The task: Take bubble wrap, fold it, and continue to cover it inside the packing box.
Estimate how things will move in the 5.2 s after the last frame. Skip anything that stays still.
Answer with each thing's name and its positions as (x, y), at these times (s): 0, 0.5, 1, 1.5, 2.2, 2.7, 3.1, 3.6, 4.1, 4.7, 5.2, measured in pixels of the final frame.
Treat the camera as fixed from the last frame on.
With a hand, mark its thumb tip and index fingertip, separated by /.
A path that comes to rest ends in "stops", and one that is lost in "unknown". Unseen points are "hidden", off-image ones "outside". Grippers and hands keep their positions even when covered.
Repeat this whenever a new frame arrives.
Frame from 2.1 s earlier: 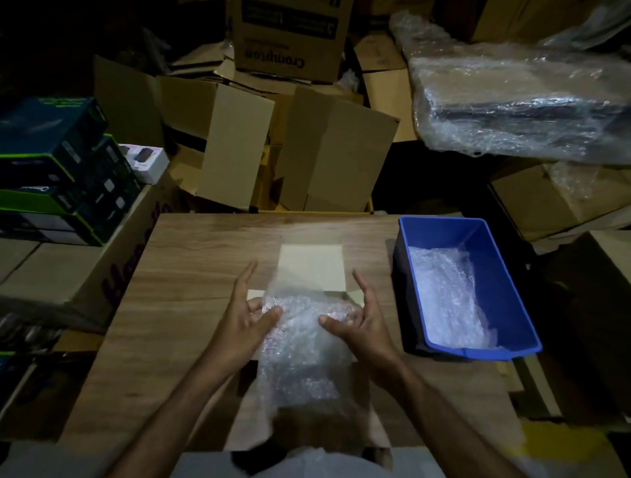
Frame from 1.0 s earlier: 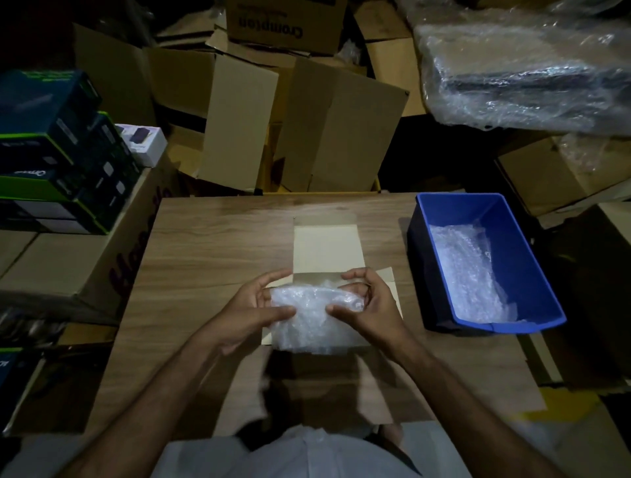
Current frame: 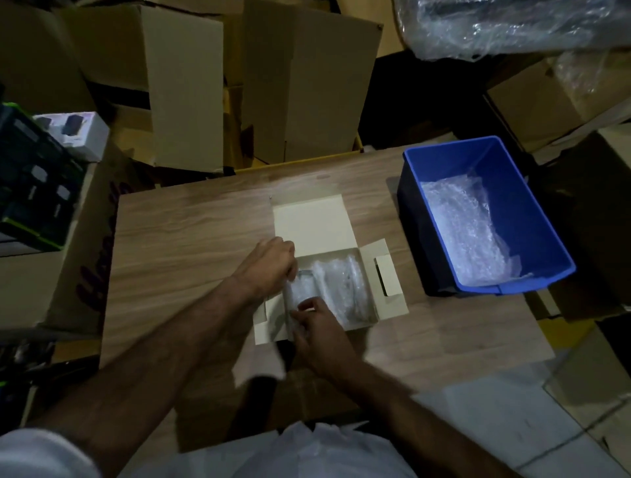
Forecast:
clear bubble wrap sheet: (294, 294) (298, 304) (302, 304) (321, 300) (295, 305) stops
clear bubble wrap sheet: (465, 231) (465, 231) (465, 231) (465, 231) (465, 231) (465, 231) (473, 225) (456, 222) (466, 227) (503, 211) (469, 175)
left hand: (285, 274)/(292, 278) (301, 320)/(286, 293) (300, 325)/(289, 300) (328, 311)/(318, 272) (470, 247)/(449, 219) (443, 245)/(448, 207) (454, 244)/(455, 201) (451, 244)/(450, 204) (452, 244)/(449, 197) (496, 191)/(506, 159) (500, 130)/(458, 123)
right hand: (292, 321)/(289, 316) (315, 314)/(316, 298) (329, 311)/(320, 288) (351, 308)/(344, 273) (482, 274)/(475, 229) (466, 284)/(457, 266) (498, 248)/(502, 240) (455, 263)/(451, 234) (488, 220)/(487, 217) (546, 240)/(553, 191) (527, 164)/(508, 178)

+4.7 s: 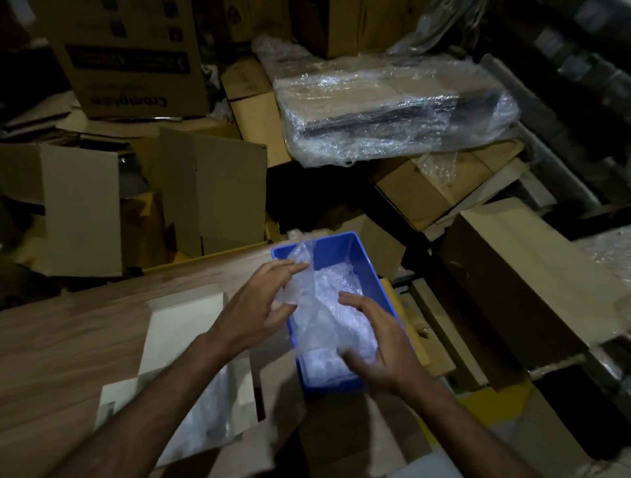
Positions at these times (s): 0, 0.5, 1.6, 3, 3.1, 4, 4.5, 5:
clear bubble wrap sheet: (317, 313) (260, 290) (222, 353) (199, 376) (196, 380) (206, 369) (211, 371) (211, 373)
left hand: (296, 299)/(303, 270) (222, 271)/(213, 259) (141, 399)/(138, 347) (110, 414)/(106, 408) (116, 413)/(112, 383) (147, 396)/(150, 389) (174, 422)/(177, 366) (178, 419)/(182, 363)
right hand: (332, 345)/(339, 297) (285, 285)/(275, 296) (257, 338)/(262, 281) (217, 363)/(216, 337) (221, 358)/(211, 352) (201, 397)/(206, 381) (201, 402)/(202, 358) (199, 410)/(203, 359)

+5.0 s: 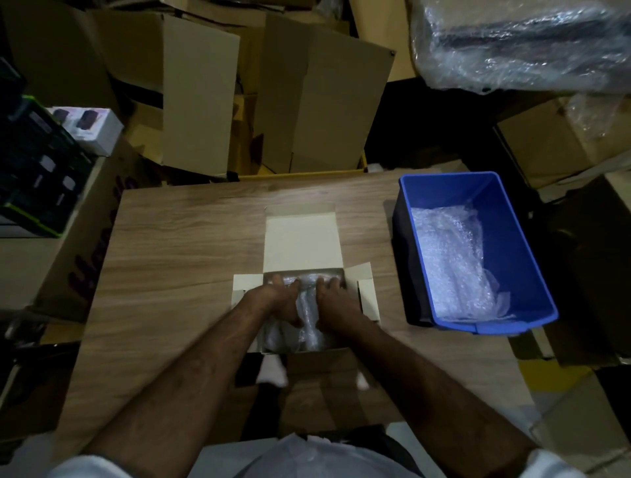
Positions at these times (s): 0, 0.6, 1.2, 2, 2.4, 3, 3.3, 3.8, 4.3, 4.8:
clear bubble wrap sheet: (454, 262) (454, 262) (454, 262) (489, 274) (500, 265) (384, 283) (352, 291) (310, 310) (292, 314) (296, 325)
left hand: (305, 319)/(302, 271) (364, 289)/(359, 258) (435, 270)/(432, 236) (463, 300)/(451, 233) (459, 237)/(472, 226) (334, 209)/(329, 220) (307, 271)/(299, 228) (266, 300)/(253, 303) (235, 306)/(243, 306) (254, 326)/(264, 325)
right hand: (319, 315)/(323, 272) (402, 278)/(409, 244) (473, 297)/(456, 285) (510, 253)/(497, 244) (549, 241)/(532, 231) (426, 253)/(422, 227) (392, 261)/(411, 214) (351, 294)/(368, 294) (347, 289)/(335, 290) (339, 310)/(329, 313)

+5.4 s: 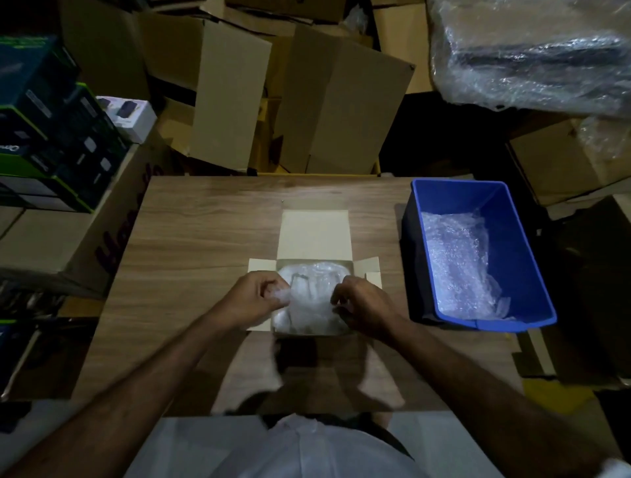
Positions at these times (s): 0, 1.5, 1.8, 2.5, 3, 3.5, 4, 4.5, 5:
clear bubble wrap sheet: (461, 266) (461, 266) (461, 266) (461, 266) (448, 258) (485, 264) (485, 257) (504, 219) (377, 226)
left hand: (288, 303)/(290, 300) (292, 321)/(309, 264) (302, 322)/(309, 266) (448, 275)/(434, 247) (440, 265)/(441, 232) (451, 282)/(453, 227) (454, 247)/(479, 236) (470, 202)/(460, 206) (365, 197)/(371, 217)
right hand: (336, 309)/(331, 303) (328, 316)/(331, 264) (326, 323)/(331, 264) (466, 289)/(477, 255) (459, 294)/(452, 289) (505, 256)/(498, 250) (506, 284)/(520, 237) (573, 195)/(588, 159) (412, 215)/(409, 218)

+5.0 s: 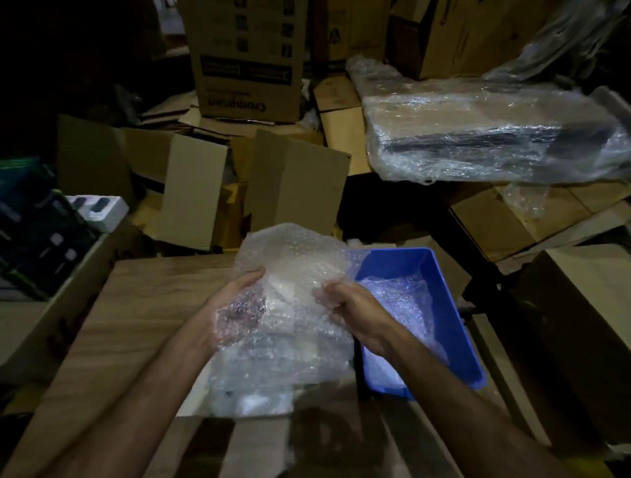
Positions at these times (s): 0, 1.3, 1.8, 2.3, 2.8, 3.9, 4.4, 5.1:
clear bubble wrap sheet: (288, 301) (223, 329) (213, 360) (224, 364) (237, 385) (256, 375) stops
left hand: (271, 276)/(274, 295) (185, 326)/(192, 310) (188, 370)/(195, 328) (192, 365)/(187, 361) (202, 382)/(207, 368) (225, 409)/(238, 358) (224, 395)/(245, 338) (235, 383)/(249, 336)
right hand: (319, 289)/(318, 291) (250, 307)/(251, 316) (237, 364)/(237, 346) (261, 347)/(247, 348) (266, 377)/(259, 373) (271, 404)/(267, 358) (261, 408)/(268, 338) (257, 405)/(269, 337)

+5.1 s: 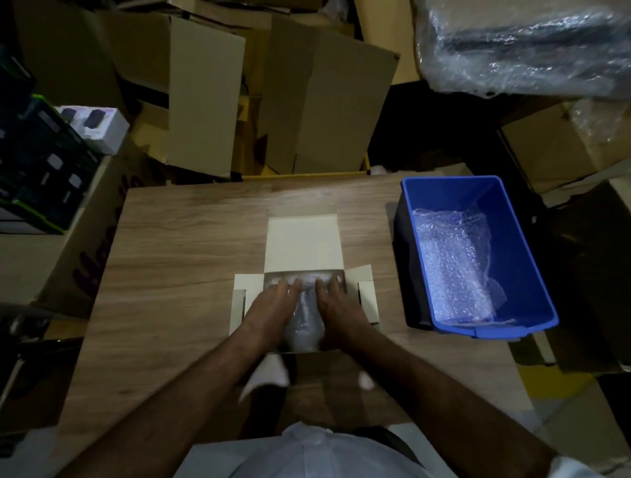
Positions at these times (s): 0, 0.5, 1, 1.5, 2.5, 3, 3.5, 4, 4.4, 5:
clear bubble wrap sheet: (456, 266) (456, 266) (456, 266) (457, 258) (486, 261) (532, 242) (483, 265) (394, 272) (311, 306) (281, 307)
left hand: (288, 320)/(298, 274) (383, 289)/(376, 250) (429, 262)/(423, 229) (435, 261)/(427, 224) (439, 256)/(432, 224) (438, 264)/(412, 215) (433, 238)/(442, 237) (312, 208)/(322, 231) (230, 235)/(230, 248) (238, 302)/(226, 296)
right hand: (312, 341)/(318, 274) (413, 278)/(420, 244) (458, 297)/(446, 280) (461, 282)/(448, 278) (496, 253)/(498, 233) (558, 218)/(551, 208) (509, 274)/(491, 252) (453, 173)/(422, 175) (352, 268)/(363, 241) (331, 295)/(341, 297)

